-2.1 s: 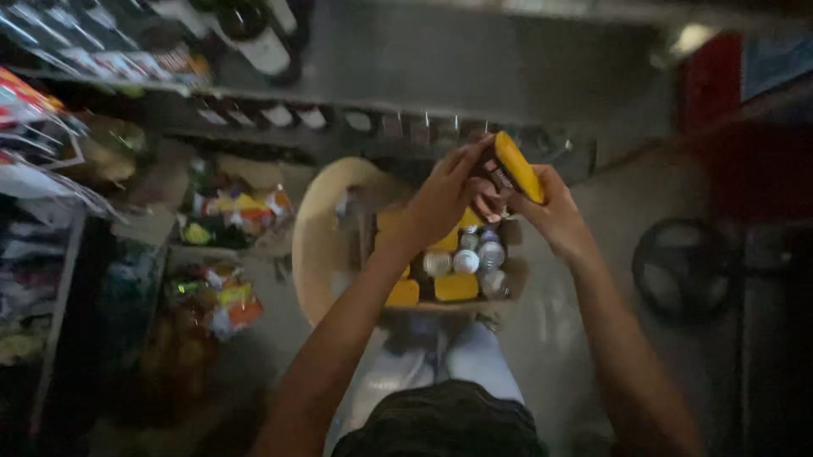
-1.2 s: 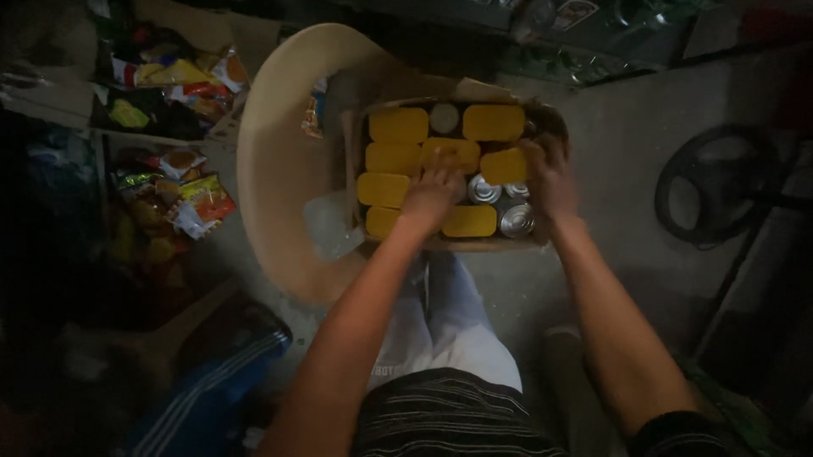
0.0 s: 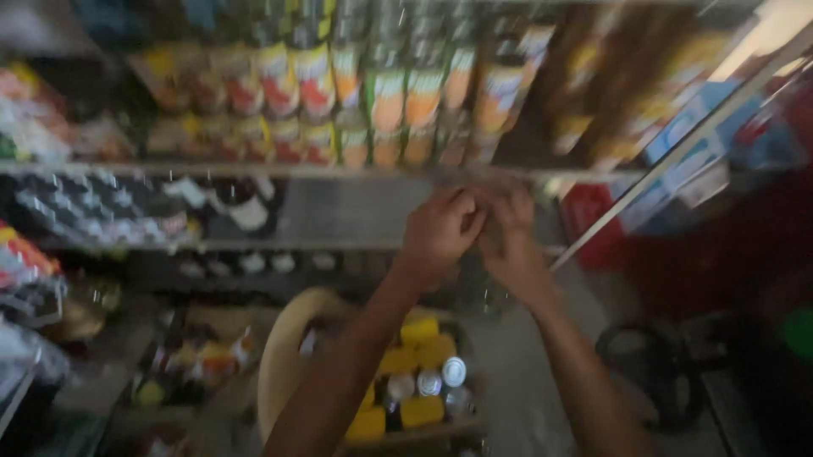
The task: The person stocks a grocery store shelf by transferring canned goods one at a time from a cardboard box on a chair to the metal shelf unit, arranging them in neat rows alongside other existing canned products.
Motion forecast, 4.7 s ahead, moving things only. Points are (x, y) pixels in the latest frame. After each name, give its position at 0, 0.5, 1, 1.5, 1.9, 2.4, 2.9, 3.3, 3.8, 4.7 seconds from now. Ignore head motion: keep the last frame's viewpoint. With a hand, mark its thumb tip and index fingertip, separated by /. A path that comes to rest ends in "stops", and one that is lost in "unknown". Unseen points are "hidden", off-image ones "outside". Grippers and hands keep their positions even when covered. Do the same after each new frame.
rectangular meat tin with yellow lid: hidden outside outside outside (452, 304) (408, 385) (391, 375) (389, 374) hidden hidden
left hand: (481, 213)/(471, 212) outside (595, 24)/outside outside (432, 315)/(428, 267) (389, 406)/(383, 366) (369, 430)/(366, 397) (374, 433)/(382, 392) (394, 390)/(399, 354) outside
right hand: (480, 227)/(474, 187) outside outside (679, 17)/outside (460, 316)/(458, 264) (413, 400)/(417, 366) (393, 371)/(389, 359) (400, 377)/(393, 354) (415, 366)/(406, 348) outside

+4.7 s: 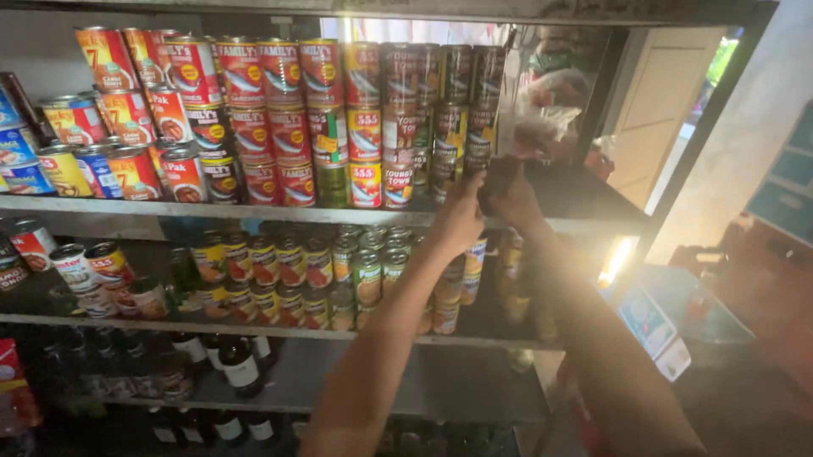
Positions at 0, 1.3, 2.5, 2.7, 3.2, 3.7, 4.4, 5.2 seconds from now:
Young's Town sardine can: (488, 72) (483, 78) (496, 68) (492, 136) (398, 363) outside outside hidden
Young's Town sardine can: (483, 129) (473, 134) hidden hidden hidden hidden hidden (502, 132)
Young's Town sardine can: (478, 176) (482, 172) (507, 187) stops
left hand: (475, 205)/(481, 169) (461, 206)/(457, 159) (512, 78)/(497, 62) (499, 135)/(492, 122) (404, 367)/(408, 355) outside outside (499, 185)/(486, 145)
right hand: (489, 187)/(490, 169) (462, 183)/(476, 164) (518, 122)/(530, 74) (514, 141)/(504, 113) (408, 383)/(409, 346) outside outside/(388, 449) (513, 183)/(522, 156)

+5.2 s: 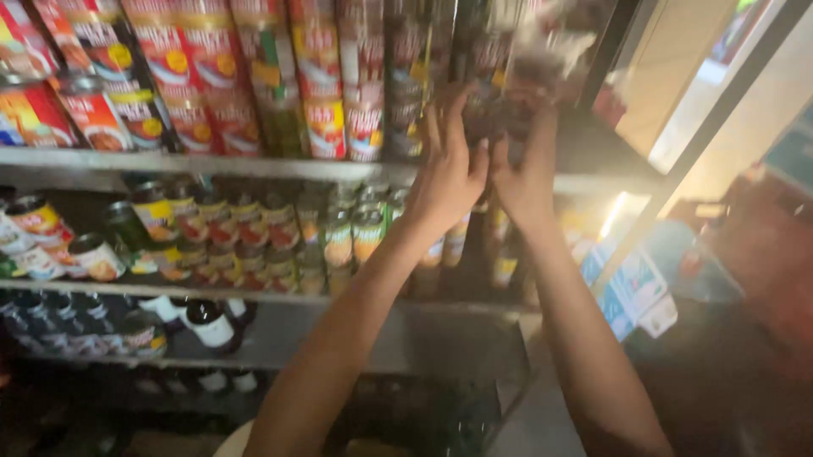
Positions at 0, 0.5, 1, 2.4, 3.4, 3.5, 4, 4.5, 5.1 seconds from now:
Young's Town sardine can: (489, 63) (488, 74) (468, 155) outside hidden hidden hidden hidden hidden
Young's Town sardine can: (484, 163) (484, 163) (484, 163) (484, 163) (484, 163) (484, 163) (506, 149) (502, 150) (374, 364)
left hand: (483, 143)/(465, 83) (509, 93)/(462, 35) (499, 177)/(457, 93) outside (449, 271)/(445, 223) (461, 225)/(466, 169) (496, 157)/(435, 125) (489, 145)/(448, 133) (423, 350)/(405, 301)
right hand: (502, 139)/(517, 101) (457, 175)/(512, 91) (445, 229)/(555, 140) outside (459, 273)/(455, 225) (479, 214)/(482, 169) (483, 181)/(467, 162) (475, 187)/(484, 117) (406, 379)/(395, 303)

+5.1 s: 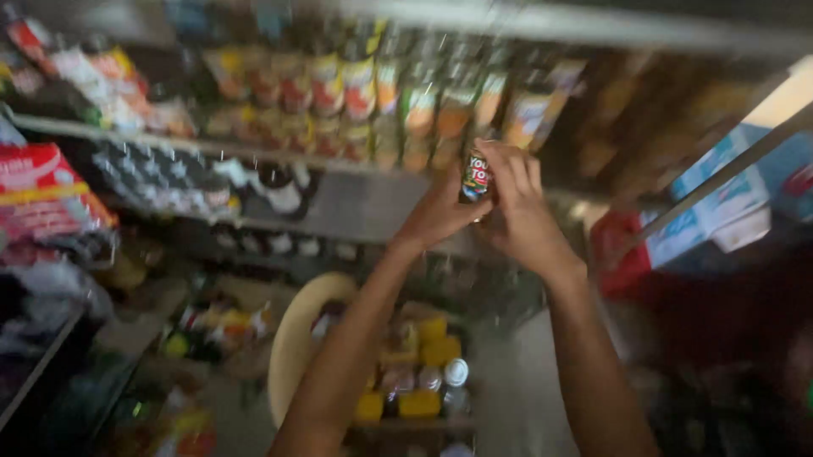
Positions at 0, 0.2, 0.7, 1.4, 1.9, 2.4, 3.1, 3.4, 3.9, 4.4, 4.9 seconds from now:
Young's Town sardine can: (476, 175) (437, 247) (430, 324) (421, 298) hidden hidden hidden hidden hidden hidden (444, 317)
Young's Town sardine can: hidden hidden hidden hidden hidden outside outside (526, 125) (457, 304) (442, 320) (437, 312)
left hand: (491, 203)/(477, 156) (453, 269)/(443, 247) (419, 365)/(419, 324) (416, 334)/(408, 300) (511, 147)/(513, 92) outside outside (502, 127)/(524, 119) (445, 299)/(462, 306) (424, 332)/(429, 305) (409, 344)/(416, 306)
right hand: (473, 227)/(476, 145) (438, 273)/(439, 220) (430, 349)/(436, 304) (426, 313)/(438, 276) (507, 144)/(534, 90) outside outside (507, 153)/(553, 73) (452, 335)/(460, 280) (456, 343)/(446, 305) (442, 336)/(445, 299)

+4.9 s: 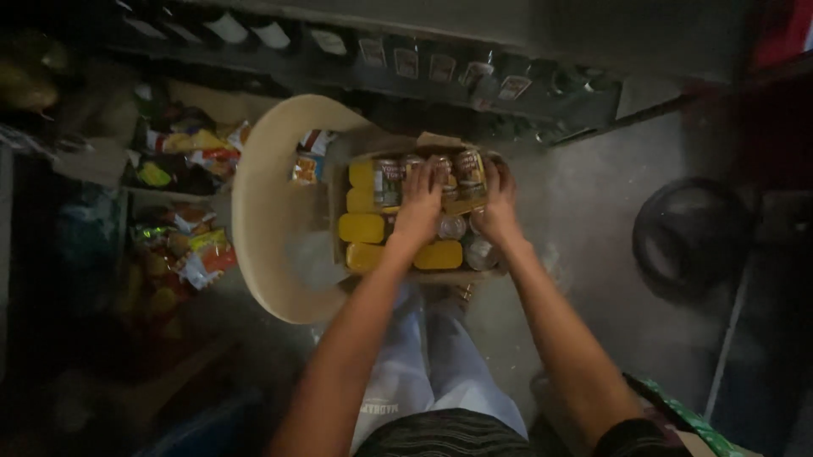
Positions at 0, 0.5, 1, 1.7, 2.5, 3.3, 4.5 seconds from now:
Young's Town sardine can: hidden hidden hidden hidden outside (529, 185) hidden
left hand: (429, 211)/(441, 165) (578, 93)/(610, 15) unknown
right hand: (473, 204)/(485, 158) (573, 103)/(622, 34) unknown

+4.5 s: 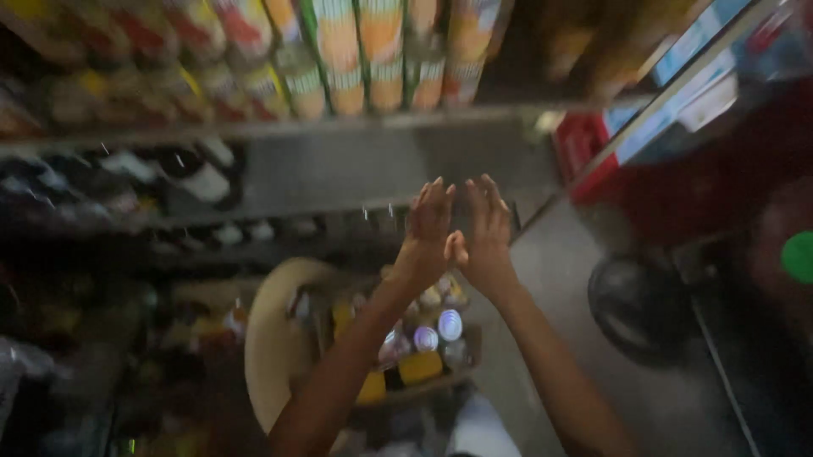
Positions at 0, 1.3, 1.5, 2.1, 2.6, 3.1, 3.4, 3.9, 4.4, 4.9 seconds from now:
Young's Town sardine can: hidden outside outside outside outside (422, 52) (375, 244) (344, 300) (356, 290) hidden
left hand: (455, 234)/(447, 189) outside outside outside outside (423, 34)/(418, 3) (375, 250)/(375, 231) (351, 304)/(327, 302) (355, 301)/(338, 296) (367, 236)/(355, 216)
right hand: (454, 239)/(474, 183) outside outside outside outside (409, 102)/outside (377, 272)/(358, 218) (362, 331)/(344, 303) (370, 336)/(345, 311) (363, 251)/(356, 223)

